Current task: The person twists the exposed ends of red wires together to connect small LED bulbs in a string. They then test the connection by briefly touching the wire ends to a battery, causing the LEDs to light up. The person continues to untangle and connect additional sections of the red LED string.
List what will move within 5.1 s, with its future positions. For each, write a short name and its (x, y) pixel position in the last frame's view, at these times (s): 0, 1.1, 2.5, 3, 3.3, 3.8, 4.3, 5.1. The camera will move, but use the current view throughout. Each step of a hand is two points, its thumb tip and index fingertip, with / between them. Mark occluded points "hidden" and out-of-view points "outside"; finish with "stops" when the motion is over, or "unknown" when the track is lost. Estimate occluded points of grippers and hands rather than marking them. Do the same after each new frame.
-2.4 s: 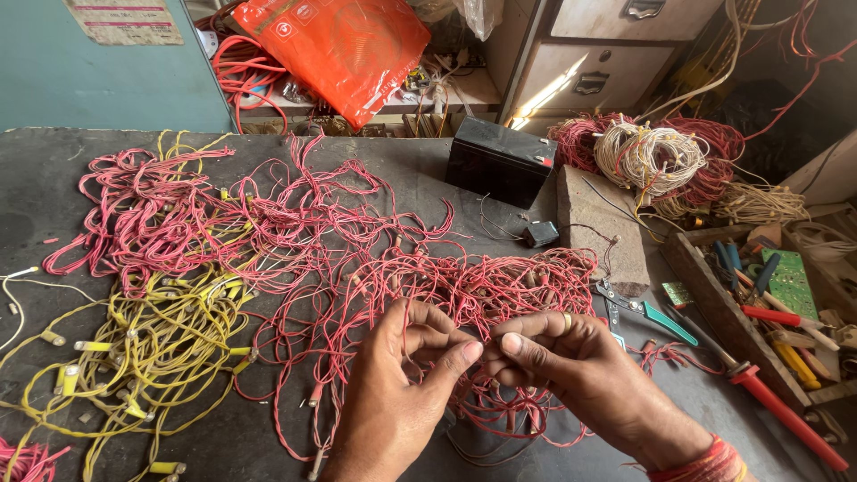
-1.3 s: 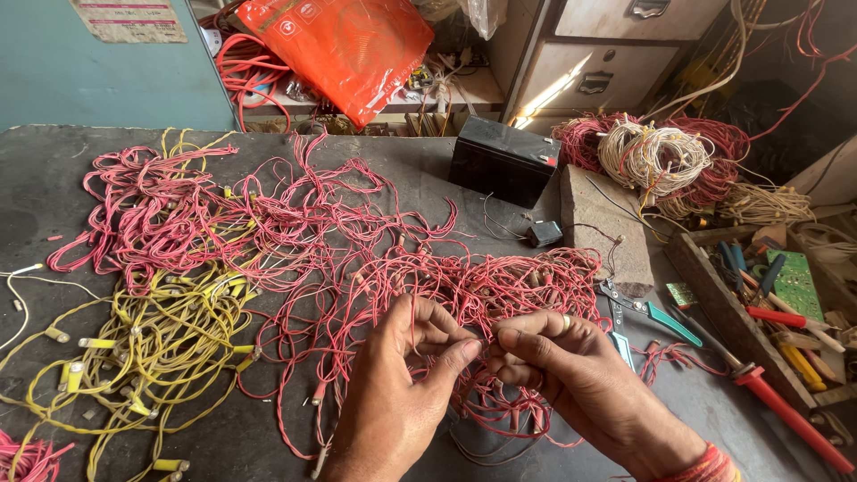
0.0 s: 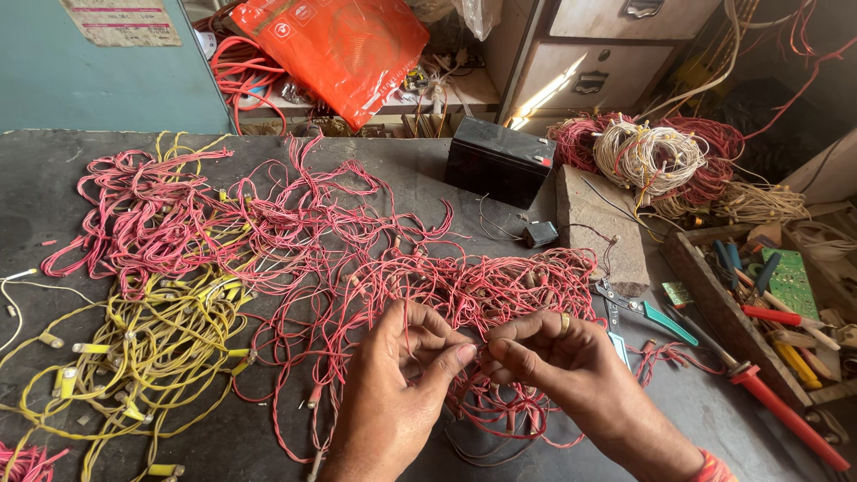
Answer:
right hand: (512, 351)/(495, 348) (500, 377)/(499, 349) (502, 374)/(492, 357) (509, 364)/(497, 349) (506, 368)/(492, 358) (506, 368)/(493, 361) (508, 363)/(495, 354) (502, 372)/(493, 363)

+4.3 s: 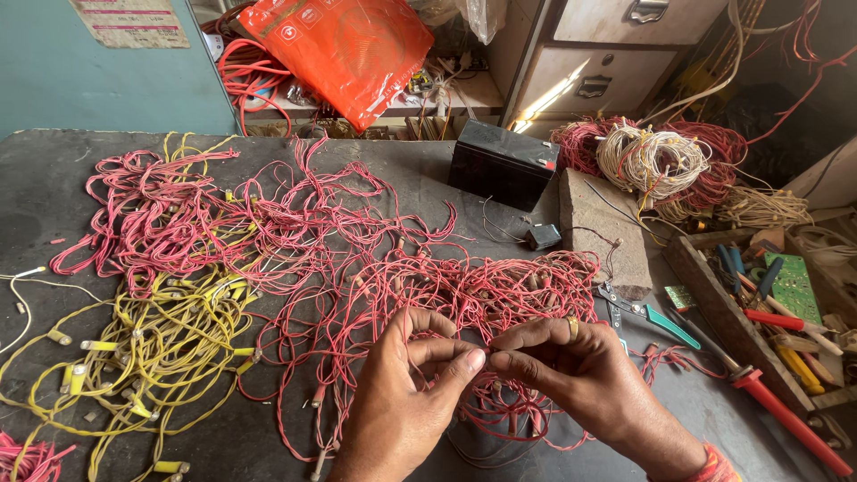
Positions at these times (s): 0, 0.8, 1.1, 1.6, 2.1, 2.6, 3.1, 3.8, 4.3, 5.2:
left hand: (478, 354)/(450, 329) (477, 362)/(448, 333) (467, 348)/(440, 307) (420, 321)/(407, 299) (484, 350)/(448, 292) (478, 345)/(469, 334) (442, 318)/(435, 316) (454, 373)/(466, 344) (475, 356)/(462, 345) (458, 325)/(450, 359)
right hand: (511, 364)/(498, 356) (504, 373)/(496, 364) (507, 368)/(490, 330) (516, 375)/(491, 325) (529, 344)/(521, 312) (560, 304)/(561, 289) (563, 384)/(571, 413) (525, 360)/(488, 308) (526, 359)/(535, 377) (521, 350)/(513, 351)

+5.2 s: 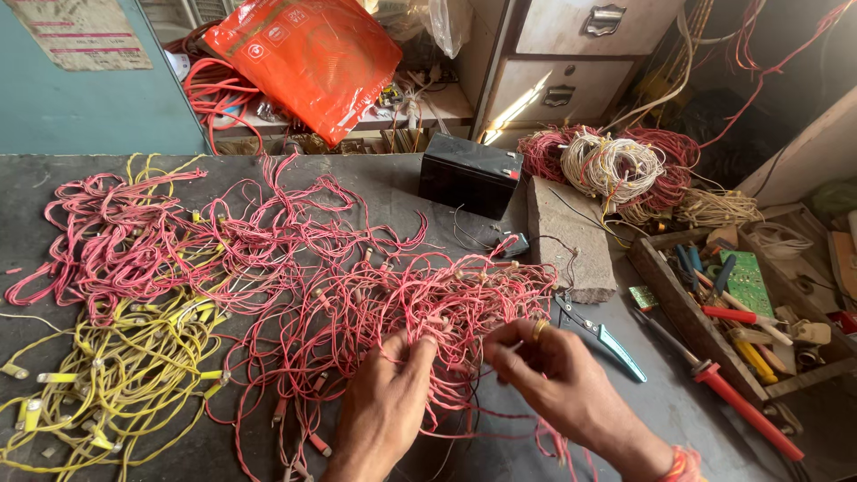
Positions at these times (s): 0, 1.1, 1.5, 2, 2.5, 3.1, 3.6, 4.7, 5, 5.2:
tangled red LED string: (442, 319) (441, 324) (448, 326) (447, 329) (452, 327) (455, 328) (447, 316) (439, 348) (454, 343) (444, 346)
dark grey box capacitor with grey leads: (395, 430) (395, 430) (395, 430) (395, 412) (350, 382) (338, 307) (418, 408) (325, 270) (299, 265) (298, 271)
left hand: (431, 336)/(426, 369) (444, 369)/(437, 340) (409, 391)/(370, 287) (421, 438)/(376, 358) (371, 417)/(361, 338) (314, 334)/(348, 265) (400, 451)/(400, 340) (278, 293)/(353, 290) (265, 273)/(336, 268) (267, 282)/(329, 272)
right hand: (493, 356)/(487, 358) (476, 357)/(483, 342) (539, 309)/(511, 316) (541, 292)/(521, 309) (574, 278)/(514, 311) (593, 257)/(506, 300) (526, 295)/(504, 323) (510, 338)/(515, 286) (581, 301)/(575, 285) (545, 328)/(531, 278)

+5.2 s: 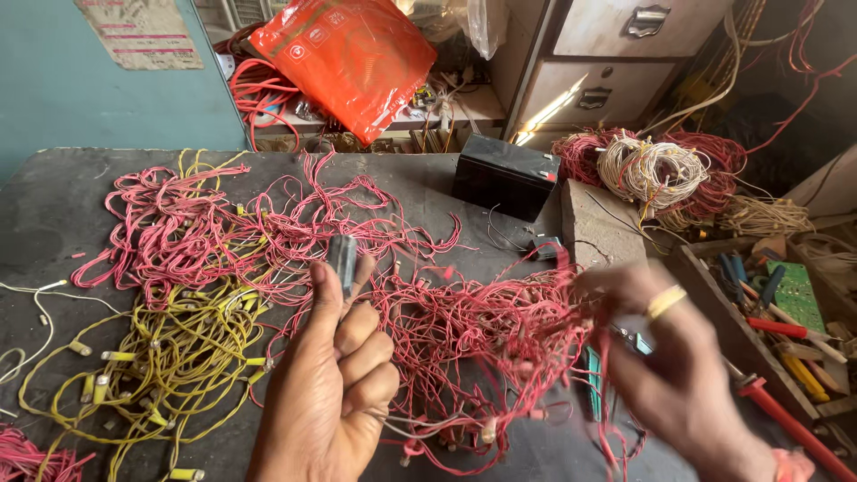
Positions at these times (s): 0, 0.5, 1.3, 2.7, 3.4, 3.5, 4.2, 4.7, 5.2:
tangled red LED string: (479, 345) (461, 346) (462, 344) (442, 284) (444, 295) (445, 296) (441, 289) (441, 298) (448, 299)
dark grey box capacitor with grey leads: (343, 265) (327, 261) (267, 287) (356, 347) (342, 329) (351, 332) (408, 355) (407, 360) (368, 337)
left hand: (313, 275)/(369, 267) (284, 265)/(289, 320) (219, 286)/(291, 275) (397, 329)/(391, 296) (397, 307)/(387, 296) (408, 308)/(394, 304) (475, 358)/(443, 315) (457, 350)/(451, 346) (427, 309)/(420, 310)
right hand: (584, 332)/(571, 281) (523, 395)/(517, 377) (548, 314)/(520, 308) (547, 304)/(499, 290) (517, 306)/(495, 299) (514, 303)/(489, 303) (559, 273)/(489, 268) (506, 328)/(507, 345) (519, 311)/(504, 309)

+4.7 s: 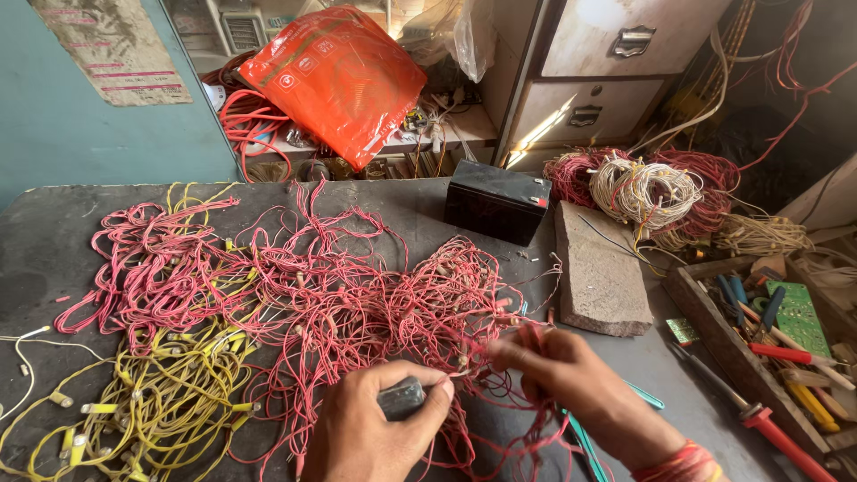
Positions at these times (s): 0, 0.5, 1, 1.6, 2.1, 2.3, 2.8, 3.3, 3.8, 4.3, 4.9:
tangled red LED string: (435, 328) (443, 330) (444, 336) (438, 340) (435, 337) (437, 340) (437, 340) (442, 355) (452, 348) (465, 309) (435, 328)
dark grey box capacitor with grey leads: (400, 398) (357, 377) (354, 376) (394, 387) (365, 399) (378, 418) (250, 374) (328, 397) (376, 388) (354, 388) (381, 419)
teal-handled wire stripper: (599, 418) (599, 418) (599, 418) (599, 418) (599, 418) (599, 418) (599, 418) (599, 418) (599, 418) (599, 418) (632, 347)
left hand: (452, 386)/(446, 380) (419, 345)/(413, 344) (410, 344)/(406, 344) (465, 367)/(449, 355) (433, 387)/(420, 383) (438, 427)/(432, 413) (311, 353)/(310, 333) (383, 391)/(378, 378) (434, 379)/(412, 330) (424, 373)/(397, 352) (398, 374)/(359, 340)
right hand: (503, 357)/(504, 373) (515, 339)/(500, 337) (496, 343)/(480, 311) (561, 322)/(583, 297) (499, 390)/(507, 319) (502, 384)/(507, 365) (659, 256)/(657, 240) (562, 305)/(545, 284) (536, 276)/(540, 252) (535, 243)/(547, 237) (541, 373)/(540, 345)

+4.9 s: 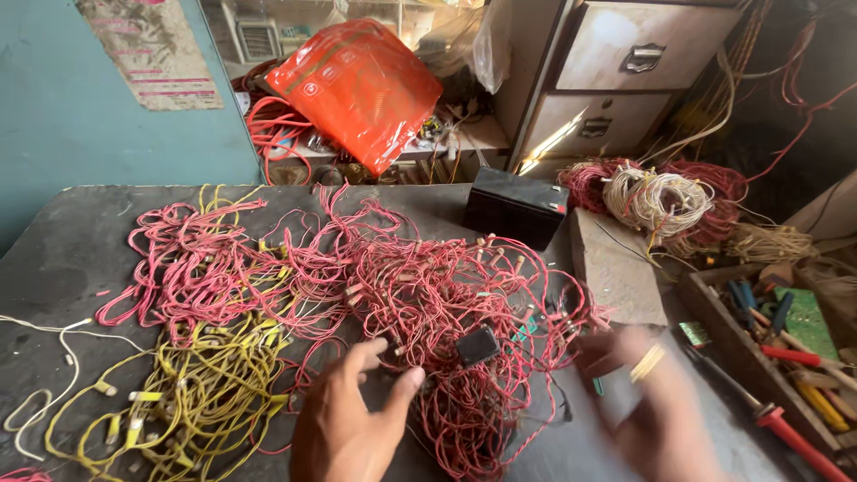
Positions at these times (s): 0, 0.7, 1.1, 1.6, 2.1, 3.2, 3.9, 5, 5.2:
tangled red LED string: (455, 328) (446, 326) (428, 330) (419, 330) (419, 330) (426, 314) (417, 339) (434, 333) (437, 337)
dark grey box capacitor with grey leads: (411, 413) (441, 447) (441, 447) (441, 447) (441, 447) (441, 447) (441, 447) hidden hidden
small black box capacitor with black leads: (477, 347) (477, 347) (477, 347) (477, 347) (545, 296) (540, 445) (578, 432) (598, 455) (602, 456)
teal-handled wire stripper: (650, 346) (664, 316) (730, 324) stops
left hand: (420, 372)/(381, 339) (424, 375)/(372, 340) (369, 408)/(341, 372) (340, 460)/(315, 436) (452, 405)/(420, 338) (410, 399)/(409, 316) (354, 337)/(358, 311) (423, 407)/(385, 322) (411, 382)/(369, 353)
right hand: (559, 373)/(557, 346) (675, 343)/(666, 318) (752, 392)/(739, 359) (495, 384)/(495, 324) (576, 322)/(541, 308) (502, 438)/(499, 403) (524, 445)/(515, 428) (519, 375)/(498, 388) (516, 396)/(493, 399)

